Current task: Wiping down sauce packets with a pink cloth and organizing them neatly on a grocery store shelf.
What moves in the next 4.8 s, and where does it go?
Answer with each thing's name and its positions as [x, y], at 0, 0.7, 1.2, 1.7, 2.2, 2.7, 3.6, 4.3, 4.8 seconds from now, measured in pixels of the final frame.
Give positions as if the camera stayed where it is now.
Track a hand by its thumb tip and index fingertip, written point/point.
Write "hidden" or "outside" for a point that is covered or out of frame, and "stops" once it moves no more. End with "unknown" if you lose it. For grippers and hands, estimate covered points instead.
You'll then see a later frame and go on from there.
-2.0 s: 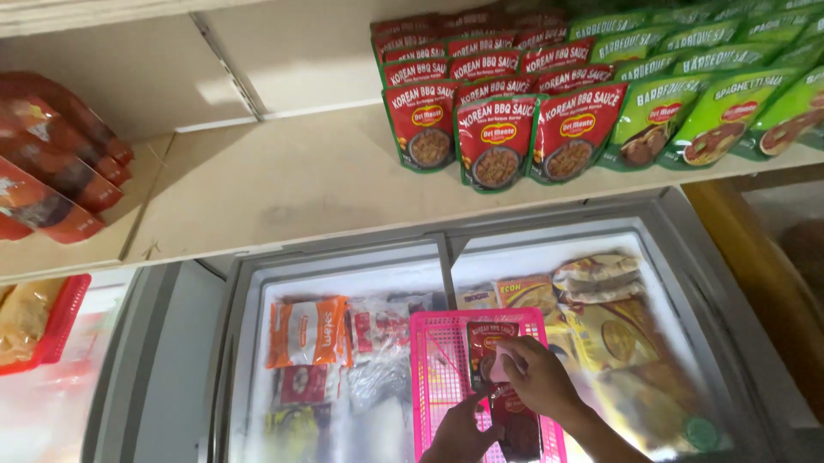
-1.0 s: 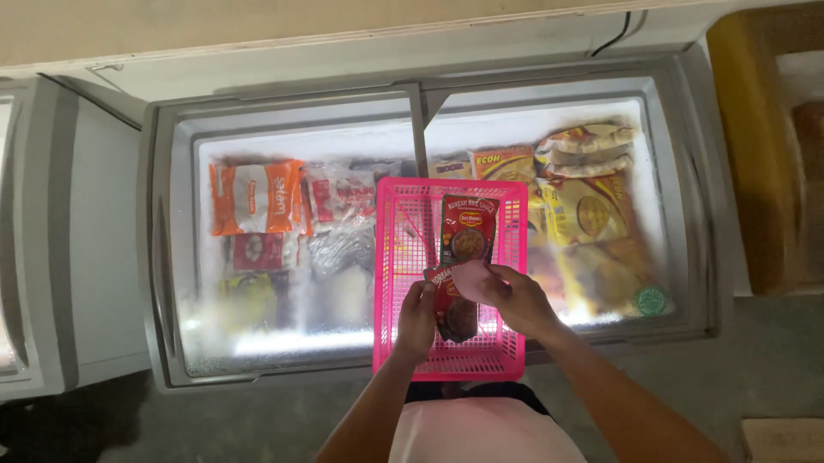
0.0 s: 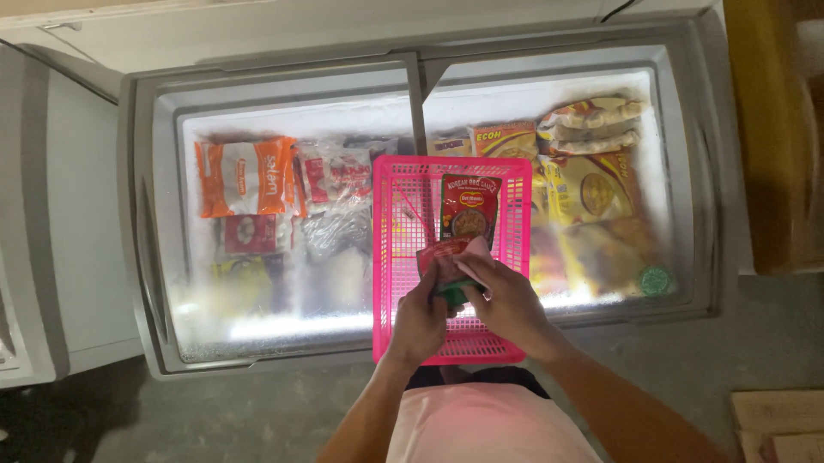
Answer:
pink cloth: [475, 257] [472, 251] [448, 288] [437, 282] [516, 251] [447, 270] [484, 247] [451, 266] [496, 276]
red Korean BBQ sauce packet: [449, 270] [446, 257] [462, 265] [466, 254] [448, 255] [469, 255] [427, 253] [445, 249] [488, 264]
left hand: [439, 297]/[437, 255] [428, 272]/[415, 229] [426, 268]/[437, 253] [435, 274]/[451, 264] [414, 267]/[433, 255] [430, 279]/[450, 269] [401, 267]/[419, 250] [420, 268]/[436, 254] [443, 280]/[460, 273]
right hand: [463, 292]/[456, 258] [467, 277]/[459, 259] [448, 310]/[437, 279] [441, 298]/[424, 270] [529, 231]/[540, 194] [436, 309]/[418, 286] [503, 244]/[499, 218] [460, 285]/[447, 254] [434, 293]/[422, 267]

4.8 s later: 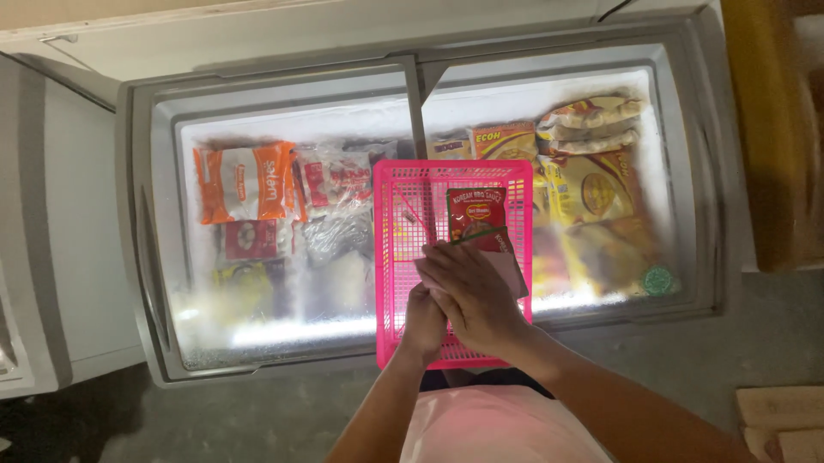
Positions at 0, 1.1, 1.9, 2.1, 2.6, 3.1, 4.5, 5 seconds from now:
pink cloth: [496, 271] [523, 288] [434, 252] [483, 229] [454, 255] [440, 267] [549, 291] [542, 287]
red Korean BBQ sauce packet: [487, 260] [463, 249] [478, 248] [454, 255] [457, 260] [476, 268] [452, 273] [456, 231]
left hand: [442, 277]/[459, 269] [415, 257]/[441, 234] [432, 269]/[449, 253] [414, 255]/[439, 236] [417, 257]/[445, 244] [441, 280]/[453, 261] unknown
right hand: [434, 290]/[421, 264] [517, 229]/[511, 205] [443, 309]/[432, 288] [487, 257]/[489, 231] [472, 267]/[479, 258] [438, 295]/[444, 287] [528, 276]/[492, 258] [510, 240]/[503, 233]

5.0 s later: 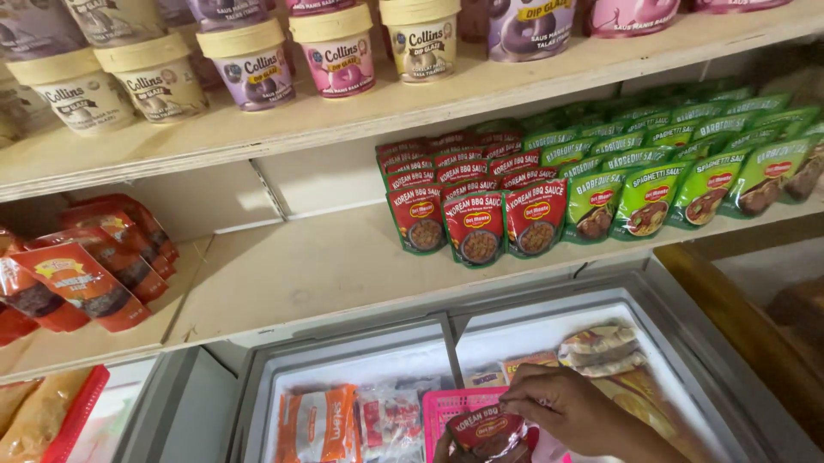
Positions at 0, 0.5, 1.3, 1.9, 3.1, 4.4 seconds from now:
pink cloth: [548, 448] [537, 373] [474, 271] [483, 351] [518, 454] outside
red Korean BBQ sauce packet: [491, 435] [466, 343] [422, 241] [421, 237] [425, 243] [425, 243]
red Korean BBQ sauce packet: [511, 417] [511, 417] [511, 417] [511, 417] hidden outside
left hand: [452, 444]/[486, 426] [456, 376]/[449, 350] [410, 263]/[403, 248] [412, 255]/[403, 243] [484, 406]/[478, 391] outside
right hand: [514, 410]/[510, 407] [487, 321]/[487, 316] [432, 213]/[432, 197] [461, 318]/[458, 260] [494, 406]/[497, 361] outside

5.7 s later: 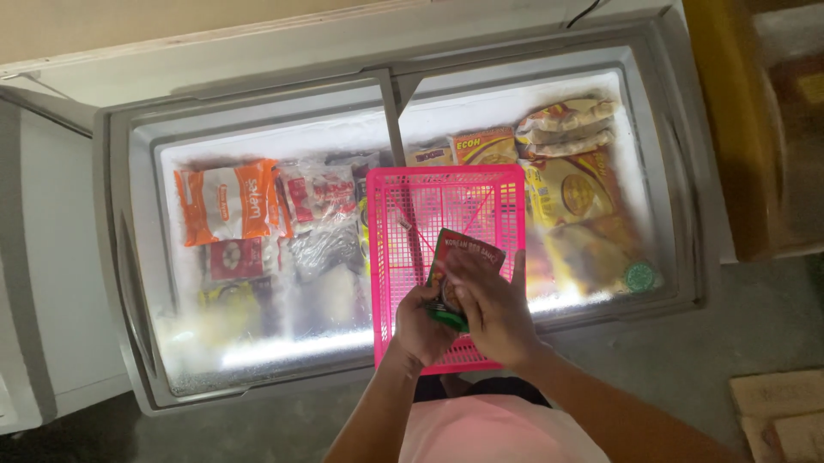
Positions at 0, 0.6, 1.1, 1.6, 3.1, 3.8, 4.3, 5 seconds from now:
pink cloth: [469, 266] [453, 246] [501, 223] [468, 263] [519, 284] [446, 302] hidden hidden
red Korean BBQ sauce packet: [462, 277] [462, 292] [482, 291] [469, 272] [488, 271] [491, 260] [484, 256] [479, 288]
left hand: [434, 286]/[459, 271] [436, 271]/[472, 265] [442, 275]/[479, 275] [429, 267]/[457, 266] [447, 267]/[479, 264] [440, 269]/[480, 268] [446, 279]/[476, 274] [445, 274]/[484, 276]
right hand: [461, 288]/[444, 264] [455, 272]/[442, 257] [499, 232]/[496, 203] [486, 264]/[479, 242] [533, 239]/[515, 245] [458, 305]/[448, 289] [468, 285]/[461, 271] [469, 287]/[461, 272]

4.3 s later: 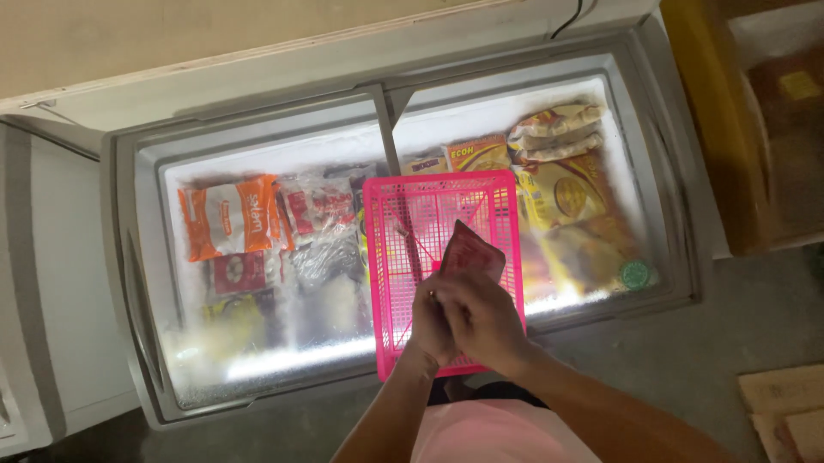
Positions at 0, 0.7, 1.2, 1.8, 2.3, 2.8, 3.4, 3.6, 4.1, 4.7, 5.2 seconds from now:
pink cloth: hidden hidden hidden hidden [453, 282] [514, 345] [499, 340] [493, 339] [481, 335] [482, 342] [472, 333]
red Korean BBQ sauce packet: [470, 261] [467, 293] [452, 274] [460, 294] [451, 292] [450, 296] [462, 303] [460, 298] [464, 278] [444, 264] [436, 264]
left hand: [436, 287]/[466, 281] [435, 282]/[474, 283] [434, 269]/[469, 269] [456, 289]/[454, 265] [442, 290]/[443, 285] [433, 293]/[422, 273] [455, 295]/[459, 251] [452, 289]/[450, 240] [416, 264]/[430, 260] [422, 250]/[430, 241] [431, 256]/[444, 246]
right hand: [455, 290]/[447, 277] [456, 292]/[448, 278] [460, 294]/[456, 266] [471, 305]/[461, 286] [468, 301]/[472, 289] [477, 305]/[478, 294] [460, 309]/[462, 301] [459, 296]/[463, 288] [479, 284]/[478, 278] [476, 298]/[479, 283] [473, 305]/[466, 302]

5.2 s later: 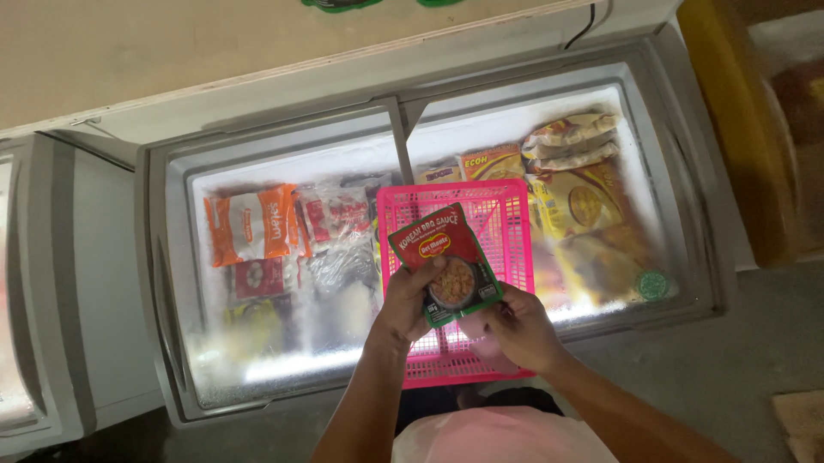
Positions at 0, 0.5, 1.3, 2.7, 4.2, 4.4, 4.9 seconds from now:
pink cloth: [482, 334] [473, 340] [519, 311] [522, 304] [488, 71] [502, 145] hidden
red Korean BBQ sauce packet: [445, 265] [450, 271] [470, 307] [458, 287] [344, 22] outside outside
left hand: [440, 257]/[454, 247] [427, 250]/[458, 251] [429, 260]/[462, 251] [422, 253]/[453, 245] [273, 10]/outside [323, 65]/[285, 7] [331, 75]/[294, 14]
right hand: [482, 306]/[476, 304] [480, 329]/[477, 328] [511, 252]/[498, 260] [496, 245]/[492, 241] outside [398, 41]/[424, 31] [388, 60]/[410, 38]

